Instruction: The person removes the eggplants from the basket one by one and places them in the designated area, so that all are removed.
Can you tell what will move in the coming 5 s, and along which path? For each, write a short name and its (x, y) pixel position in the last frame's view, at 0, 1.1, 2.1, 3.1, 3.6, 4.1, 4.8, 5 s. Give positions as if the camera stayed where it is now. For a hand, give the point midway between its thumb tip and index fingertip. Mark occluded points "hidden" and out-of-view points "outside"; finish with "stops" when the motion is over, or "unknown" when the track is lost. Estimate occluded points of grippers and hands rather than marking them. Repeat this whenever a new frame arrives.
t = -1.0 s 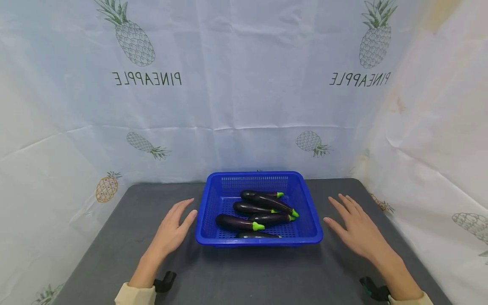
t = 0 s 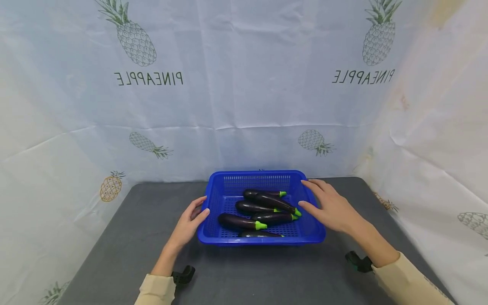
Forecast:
dark purple eggplant: (275, 202) (275, 202) (275, 202) (272, 200) (273, 195) (273, 192) (290, 186) (296, 185)
right hand: (303, 194) (270, 190) (260, 192) (261, 199) (261, 196) (265, 193) (286, 187) (292, 186)

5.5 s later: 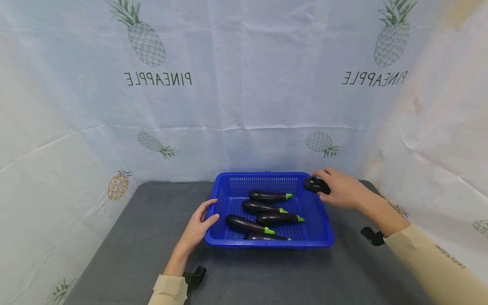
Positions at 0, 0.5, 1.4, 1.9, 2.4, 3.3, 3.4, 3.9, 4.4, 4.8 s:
dark purple eggplant: (321, 186) (335, 189) (339, 209) (338, 212) (340, 212) (345, 214) stops
right hand: (318, 187) (332, 190) (331, 211) (332, 213) (335, 209) (331, 195) (330, 195) (316, 192) (301, 199) (290, 208)

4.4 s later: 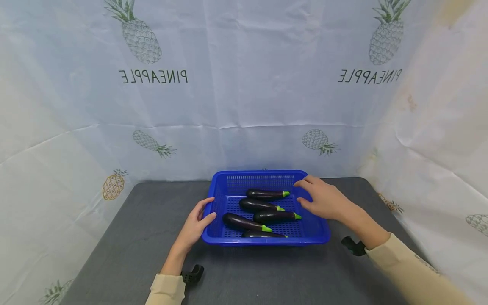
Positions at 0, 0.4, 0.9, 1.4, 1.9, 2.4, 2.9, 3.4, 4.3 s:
dark purple eggplant: (275, 217) (275, 217) (275, 217) (275, 217) (275, 217) (275, 217) (275, 212) (278, 209) (289, 205)
right hand: (298, 197) (287, 206) (278, 213) (274, 219) (274, 220) (274, 221) (275, 215) (279, 211) (290, 207)

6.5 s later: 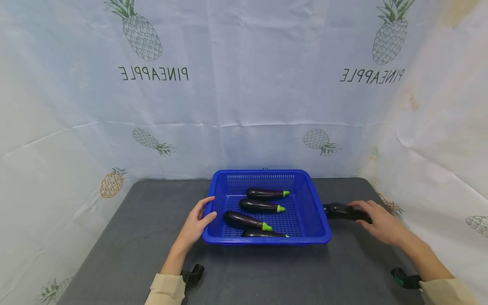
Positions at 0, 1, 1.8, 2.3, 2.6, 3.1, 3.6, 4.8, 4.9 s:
dark purple eggplant: (354, 214) (346, 222) stops
right hand: (356, 216) (350, 226) (351, 221) (353, 203) (345, 198) (328, 195) (307, 196) (266, 187) (263, 188)

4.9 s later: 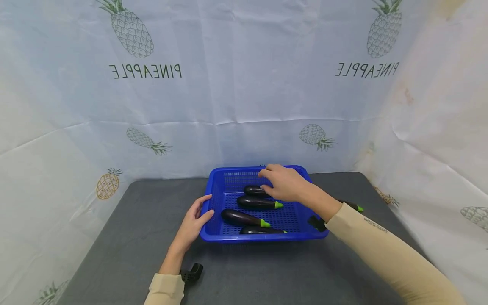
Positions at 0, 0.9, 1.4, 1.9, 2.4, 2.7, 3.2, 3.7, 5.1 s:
dark purple eggplant: (257, 202) (257, 202) (255, 203) (256, 202) (255, 201) (256, 200) (264, 195) (283, 196) (343, 203)
right hand: (260, 185) (249, 197) (247, 205) (247, 203) (248, 201) (249, 200) (259, 197) (278, 196) (341, 205)

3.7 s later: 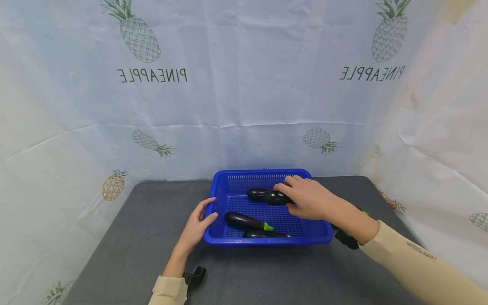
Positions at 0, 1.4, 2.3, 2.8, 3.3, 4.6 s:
dark purple eggplant: (287, 199) (348, 207) (359, 231) (355, 237) stops
right hand: (282, 199) (346, 209) (352, 232) (351, 240) (350, 239) (329, 206)

